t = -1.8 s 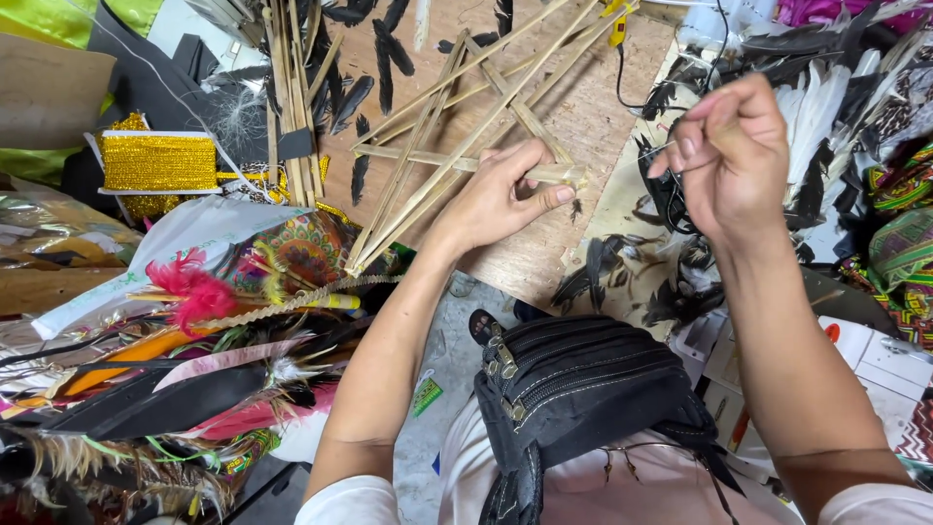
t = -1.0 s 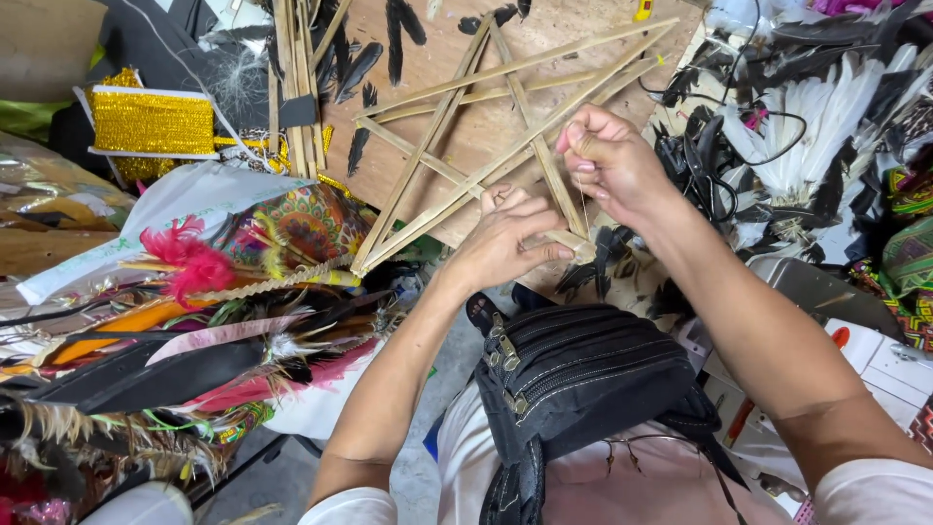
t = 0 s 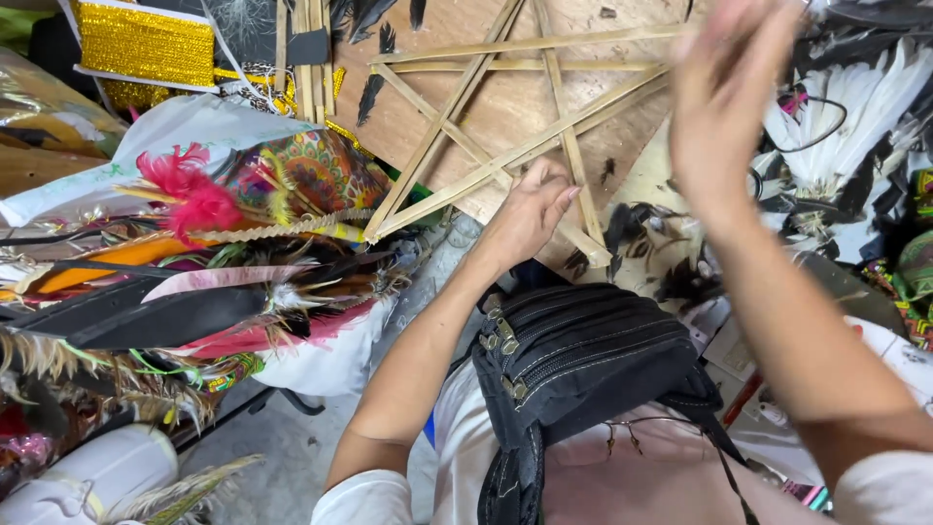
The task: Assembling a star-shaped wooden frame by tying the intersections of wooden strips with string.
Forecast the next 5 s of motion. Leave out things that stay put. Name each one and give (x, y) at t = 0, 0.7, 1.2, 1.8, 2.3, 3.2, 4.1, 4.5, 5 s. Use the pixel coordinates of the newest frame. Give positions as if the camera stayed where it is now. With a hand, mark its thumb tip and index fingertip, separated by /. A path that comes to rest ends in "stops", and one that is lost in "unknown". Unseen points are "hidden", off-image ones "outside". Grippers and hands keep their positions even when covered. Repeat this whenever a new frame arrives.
star-shaped wooden frame: (507, 102) (531, 72) (538, 57) (559, 48) (590, 36) (595, 54) (590, 46) (582, 52) (578, 44)
thin clear string: hidden hidden (641, 198) (659, 139) (762, 139) (879, 129) (790, 149) (762, 136) (783, 119)
left hand: (578, 195)/(569, 213) (566, 147)/(549, 156) (575, 118)/(564, 131) (648, 131)/(629, 128) (690, 83)/(666, 94) (719, 162)/(671, 144) (680, 138)/(639, 132) (679, 156)/(635, 141) (677, 135)/(627, 124)

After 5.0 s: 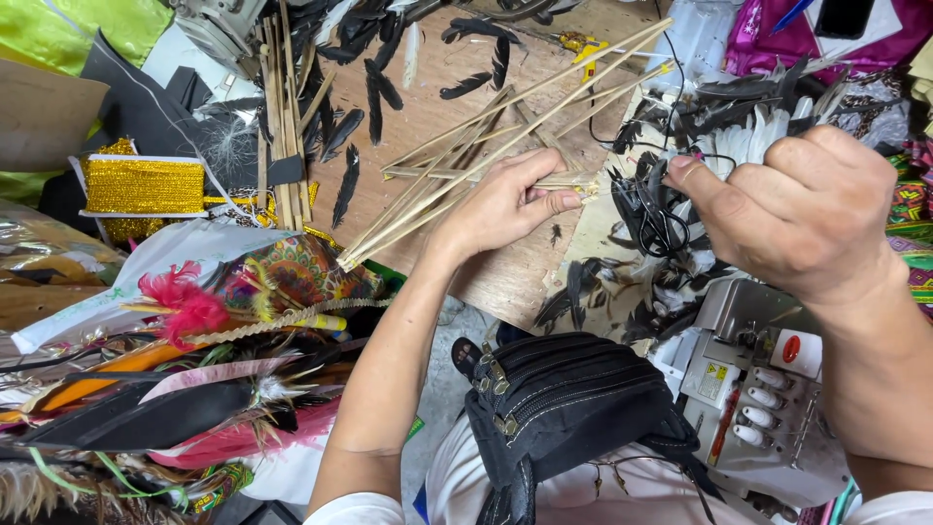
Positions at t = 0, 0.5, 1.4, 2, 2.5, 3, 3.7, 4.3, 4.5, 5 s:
star-shaped wooden frame: (488, 143) (488, 144) (468, 178) (471, 191) (474, 188) (478, 179) (480, 183) (452, 165) (438, 177) (432, 215)
thin clear string: (639, 176) (642, 172) (539, 240) hidden hidden (523, 241) (568, 297) (548, 291) (537, 279) (528, 273)
left hand: (578, 197)/(540, 195) (581, 207)/(546, 203) (562, 256)/(545, 271) (554, 273)/(541, 295) (543, 254)/(535, 274) (513, 243)/(501, 257) (508, 215)/(500, 245) (475, 194)/(468, 221) (476, 194)/(465, 217) (525, 282)/(536, 257)
right hand: (682, 159)/(693, 173) (686, 143)/(687, 148) (532, 225)/(533, 225) unknown

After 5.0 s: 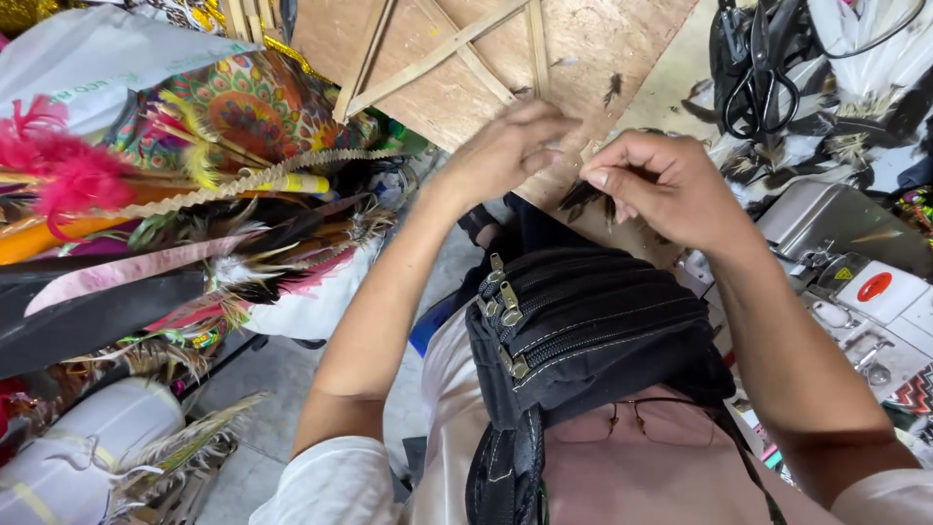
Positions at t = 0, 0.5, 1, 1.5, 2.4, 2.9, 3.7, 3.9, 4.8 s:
star-shaped wooden frame: (445, 41) (453, 46) (458, 54) (458, 54) (458, 54) (469, 50) (453, 4) outside (442, 5)
thin clear string: (571, 155) (569, 118) (539, 152) (542, 169) (529, 176) (558, 153) (597, 117) (610, 97) (582, 62)
left hand: (561, 161)/(584, 126) (544, 108)/(538, 131) (497, 139)/(519, 138) (511, 167)/(527, 171) (414, 284)/(389, 279) (526, 129)/(565, 99) (564, 123)/(548, 83) (567, 118)/(548, 64) (565, 137)/(538, 88)
right hand: (596, 177)/(587, 179) (787, 91)/(770, 83) (554, 157)/(546, 151) (553, 148)/(554, 148) (544, 177)/(544, 171) (558, 164)/(557, 167) (624, 137)/(620, 129) (661, 108)/(652, 110) (610, 5)/(613, 5)

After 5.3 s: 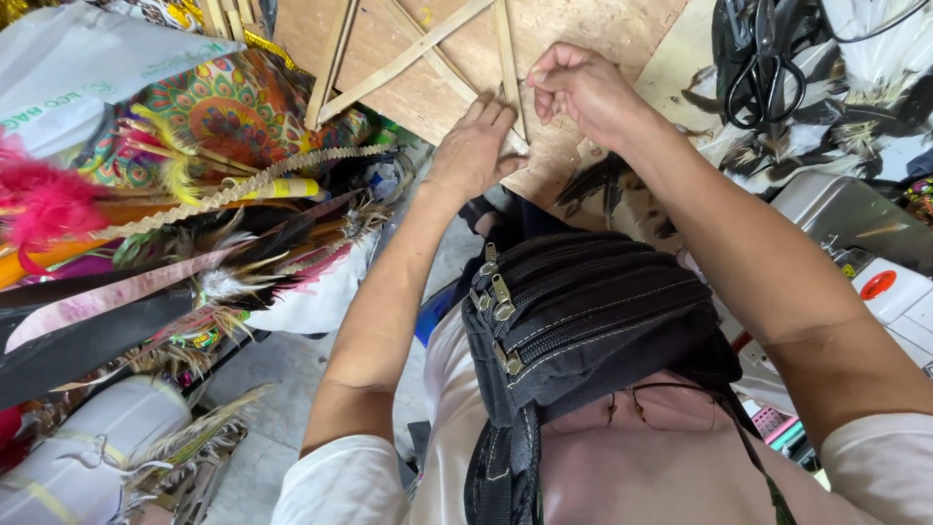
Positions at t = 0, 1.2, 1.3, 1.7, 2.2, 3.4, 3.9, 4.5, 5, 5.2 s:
thin clear string: (528, 105) (530, 144) (531, 143) (523, 136) (516, 119) (536, 73) (520, 68) (503, 62) (546, 106) (564, 124)
left hand: (531, 167)/(515, 121) (514, 152)/(514, 133) (514, 152)/(517, 131) (511, 137)/(518, 132) (533, 140)/(511, 117) (502, 80)/(499, 83) (495, 75)/(492, 82) (498, 97)/(504, 94) (495, 39)/(503, 47) (513, 23)/(504, 25)
right hand: (539, 85)/(533, 83) (558, 141)/(548, 161) (561, 144)/(550, 160) (560, 125)/(549, 128) (535, 113)/(523, 106) outside outside/(591, 30) (526, 92)/(521, 90) (524, 118)/(513, 84) (548, 113)/(542, 115)

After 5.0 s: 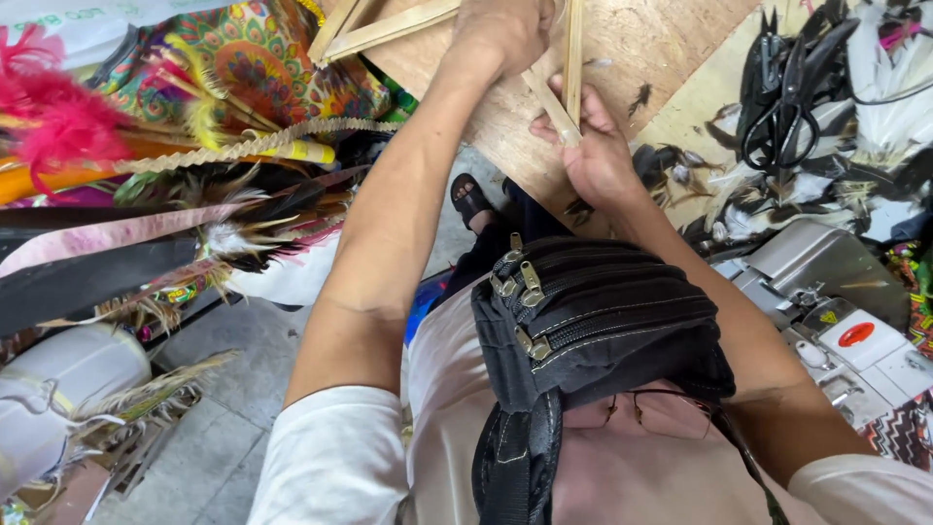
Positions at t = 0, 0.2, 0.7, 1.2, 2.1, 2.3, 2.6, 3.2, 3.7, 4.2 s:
star-shaped wooden frame: (459, 17) (480, 6) outside outside (500, 28) (497, 49) (491, 66) (490, 72) (487, 70) (485, 79)
thin clear string: (579, 109) (593, 130) (648, 93) (696, 80) (596, 128) (585, 143) (576, 143) (553, 123) (543, 122) (549, 150)
left hand: (537, 33)/(543, 42) (560, 20)/(551, 19) (657, 78)/(627, 53) (670, 87)/(651, 41) (605, 158)/(574, 146) (588, 166)/(572, 134) (576, 178)/(563, 143) (558, 181)/(570, 145) (568, 177)/(554, 154) (570, 177)/(571, 175)
right hand: (555, 116)/(551, 80) (580, 115)/(573, 116) (634, 110)/(619, 121) (716, 74)/(698, 80) (621, 135)/(608, 135) (596, 138)/(594, 154) (598, 104)/(586, 111) (545, 92)/(549, 106) (542, 104)/(536, 119) (571, 127)/(555, 138)

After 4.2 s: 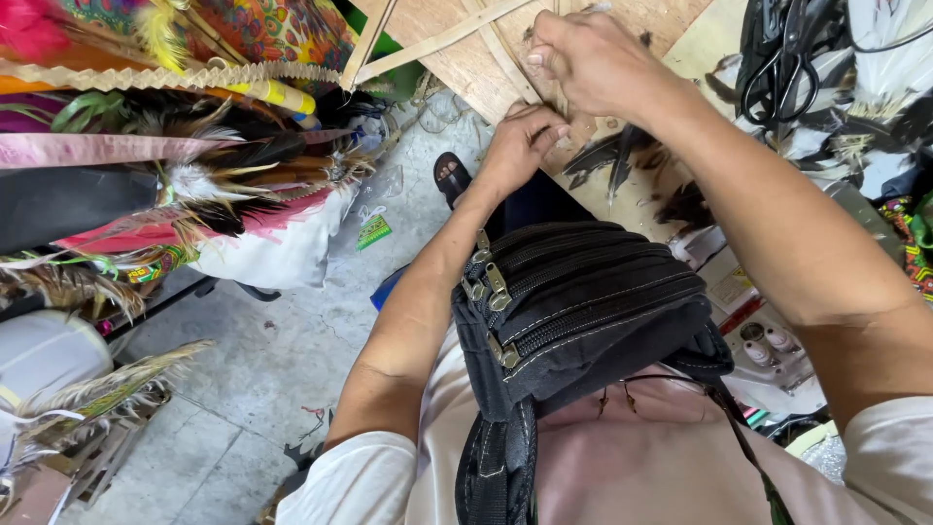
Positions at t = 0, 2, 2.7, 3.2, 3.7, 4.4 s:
star-shaped wooden frame: (478, 23) outside outside outside outside outside
thin clear string: (551, 95) hidden (645, 27) (636, 35) (613, 75) (565, 139)
left hand: (569, 132)/(570, 130) (595, 43)/(590, 46) outside outside outside (555, 50)/(548, 75)

